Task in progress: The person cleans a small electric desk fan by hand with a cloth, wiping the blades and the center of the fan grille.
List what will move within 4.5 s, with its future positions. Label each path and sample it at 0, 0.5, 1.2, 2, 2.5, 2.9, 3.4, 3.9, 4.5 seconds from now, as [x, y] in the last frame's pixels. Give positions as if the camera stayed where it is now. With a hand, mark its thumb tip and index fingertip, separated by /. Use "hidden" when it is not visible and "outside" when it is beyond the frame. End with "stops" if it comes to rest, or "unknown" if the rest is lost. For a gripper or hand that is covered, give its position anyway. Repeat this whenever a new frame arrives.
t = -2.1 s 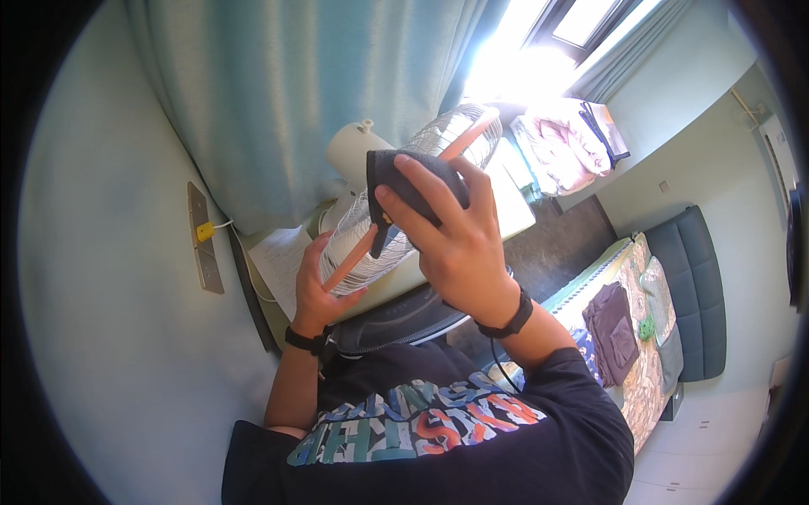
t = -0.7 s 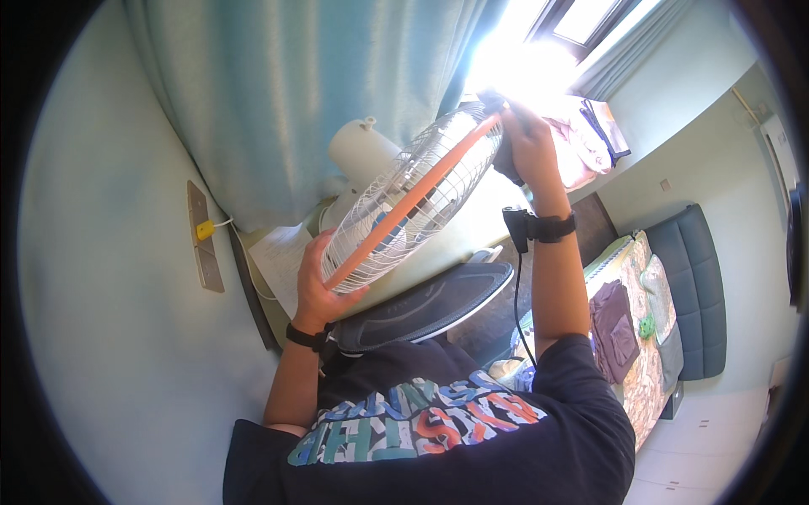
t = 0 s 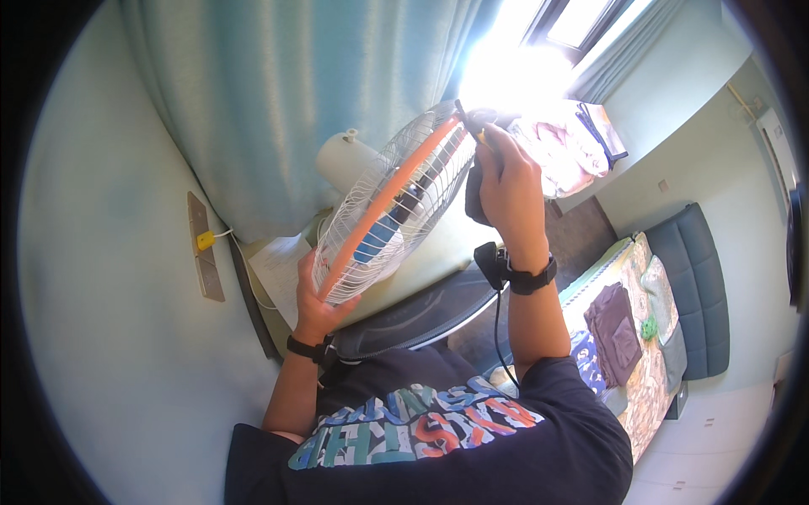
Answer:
dark gray and yellow cloth: [478, 170] [408, 214] [352, 287] [355, 294] [360, 309] [388, 322] [390, 319] [387, 318] [392, 311]
white desk fan with orange rim: [386, 199] [380, 193] [388, 200] [385, 200] [384, 206] [390, 218] [379, 216] [347, 212] [281, 208]
left hand: [356, 296]/[316, 248] [353, 291]/[311, 247] [356, 288]/[320, 246] [349, 285]/[311, 253] [348, 298]/[318, 252] [365, 313]/[334, 251] [320, 316]/[317, 269] [323, 290]/[321, 272] [267, 304]/[262, 283]
right hand: [486, 147]/[487, 128] [405, 241]/[409, 200] [372, 325]/[344, 302] [378, 329]/[351, 304] [382, 334]/[358, 315] [397, 343]/[379, 322] [403, 336]/[390, 314] [403, 335]/[396, 312] [404, 330]/[405, 304]

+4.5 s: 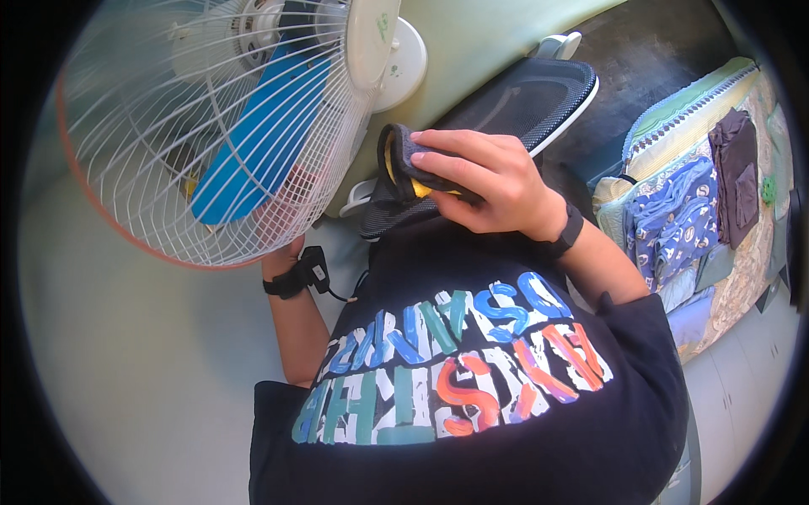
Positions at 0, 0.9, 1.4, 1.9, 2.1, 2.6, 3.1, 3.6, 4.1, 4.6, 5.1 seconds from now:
dark gray and yellow cloth: [411, 168] [422, 164] [516, 162] [572, 163] [569, 170] [559, 174] [566, 171] [572, 168] [570, 169] [566, 176] [563, 183]
white desk fan with orange rim: [253, 82] [265, 87] [407, 32] outside outside outside [364, 2] outside outside outside outside
left hand: [287, 189]/[277, 166] [305, 178]/[304, 159] [388, 132]/[397, 129] [430, 110]/[441, 114] [417, 131]/[423, 134] [415, 141]/[421, 135] [412, 131]/[428, 124] [424, 123]/[389, 101] [440, 109]/[378, 66] [429, 107]/[378, 63] [404, 118]/[374, 98]
right hand: [442, 188]/[423, 158] [449, 187]/[433, 155] [504, 156]/[493, 123] [576, 136]/[578, 105] [574, 140]/[578, 109] [564, 150]/[570, 111] unknown

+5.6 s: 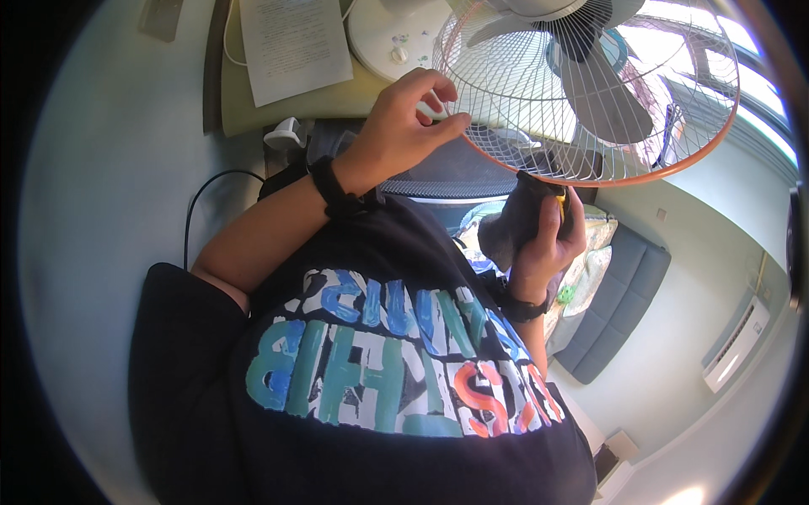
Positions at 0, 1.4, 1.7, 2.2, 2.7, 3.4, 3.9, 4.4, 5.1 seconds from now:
left hand: [460, 124]/[458, 97] [459, 116]/[472, 55] [457, 117]/[462, 55] [449, 107]/[452, 53] [442, 103]/[450, 54] [450, 116]/[444, 110] [444, 116]/[443, 106] [446, 120]/[441, 115] [445, 117]/[439, 121]
right hand: [547, 198]/[555, 182] [541, 194]/[543, 183] [546, 193]/[551, 181] [540, 191]/[546, 175] [538, 193]/[543, 176] [538, 194]/[543, 176] [534, 195]/[541, 177] stops

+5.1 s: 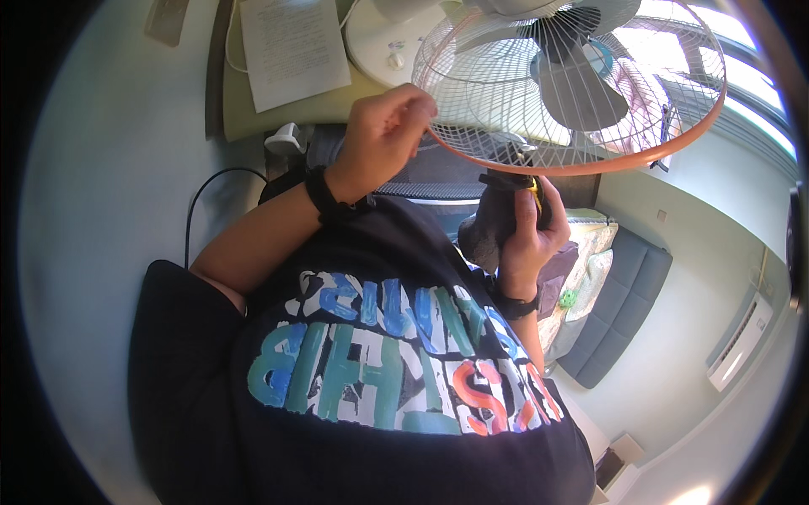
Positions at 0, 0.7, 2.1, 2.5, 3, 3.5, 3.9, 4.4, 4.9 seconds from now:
dark gray and yellow cloth: [499, 212] [515, 200] [545, 207] [545, 209] [544, 208] [540, 213] [518, 204] [516, 198] [513, 145]
white desk fan with orange rim: [546, 50] [547, 51] [562, 43] [563, 43] [563, 43] [556, 44] [523, 31] [506, 18] [556, 32]
left hand: [435, 116]/[430, 121] [428, 103]/[424, 90] [505, 128]/[486, 120] [480, 119]/[462, 111] [483, 120]/[470, 94] [481, 113]/[457, 103] [474, 108]/[467, 121] [466, 112]/[461, 127] outside
right hand: [521, 188]/[529, 172] [541, 183]/[542, 176] [578, 190]/[567, 173] [576, 191]/[564, 177] [576, 191]/[563, 176] [574, 196]/[563, 177] [550, 191]/[541, 176] [545, 187]/[540, 173] [499, 177]/[554, 147]

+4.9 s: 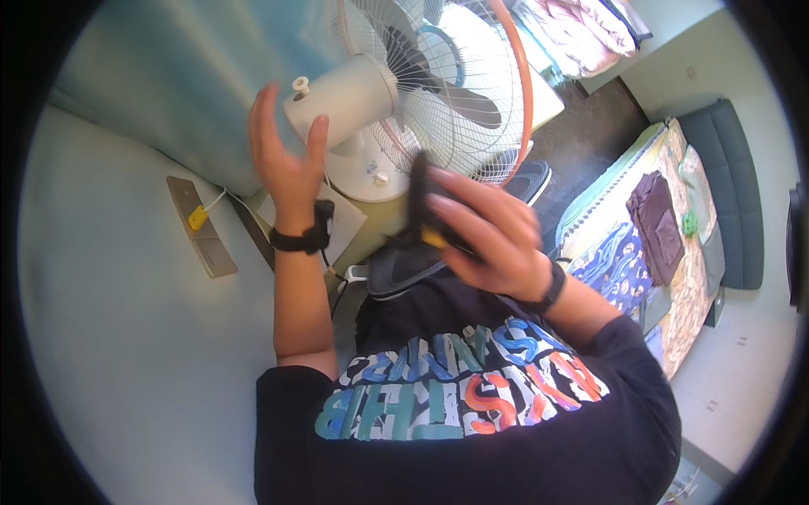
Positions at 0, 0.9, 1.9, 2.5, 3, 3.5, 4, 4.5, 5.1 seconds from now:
dark gray and yellow cloth: [427, 212] [353, 120] [360, 151] [513, 85] [516, 80] [510, 78] stops
white desk fan with orange rim: [404, 88] [387, 74] [393, 69] [380, 77] [386, 73] [385, 74] [382, 75] stops
left hand: [313, 109]/[281, 85] [317, 90]/[304, 93] [344, 90]/[330, 55] [348, 133]/[347, 67] [351, 132]/[348, 72] [346, 130]/[345, 73] [346, 132]/[344, 75] [348, 133]/[345, 76] [348, 138]/[341, 81]
right hand: [450, 231]/[442, 192] [375, 142]/[369, 94] [374, 165]/[368, 111] [465, 89]/[534, 26] [477, 81]/[520, 44] [468, 78]/[509, 32] [469, 79]/[509, 33] [467, 81]/[506, 32] [466, 86]/[505, 37]

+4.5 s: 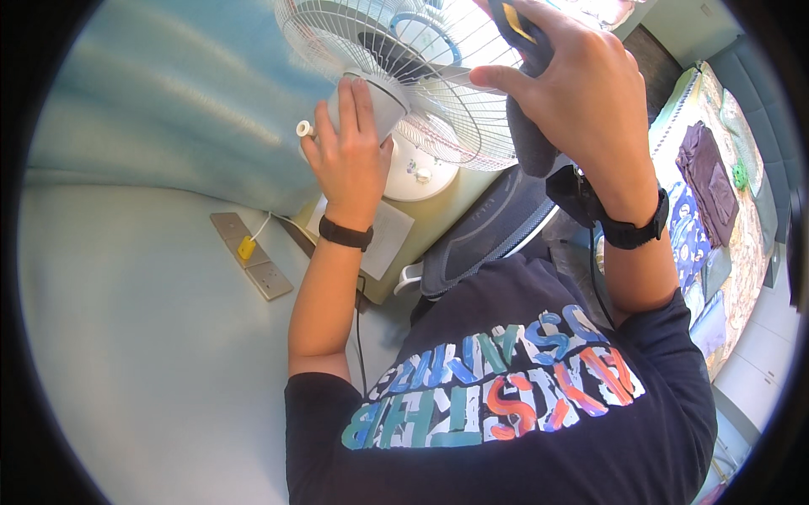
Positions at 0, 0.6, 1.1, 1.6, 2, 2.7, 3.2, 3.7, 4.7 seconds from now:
dark gray and yellow cloth: [528, 63] [527, 66] [526, 64] [516, 71] [520, 62] [513, 58] [542, 79] [555, 104] [549, 150]
left hand: [379, 137]/[360, 83] [381, 141]/[357, 89] [380, 139]/[356, 88] [374, 132]/[355, 76] [376, 129]/[338, 78] [321, 121]/[292, 116] [324, 122]/[295, 117] [335, 124]/[300, 121] [331, 129]/[302, 122]
right hand: [479, 74]/[509, 9] [480, 80]/[509, 14] [480, 77]/[513, 17] [475, 83]/[507, 26] [472, 72]/[506, 14] [469, 69]/[501, 9] [496, 92]/[532, 26] [511, 116]/[550, 52] [513, 154]/[547, 106]

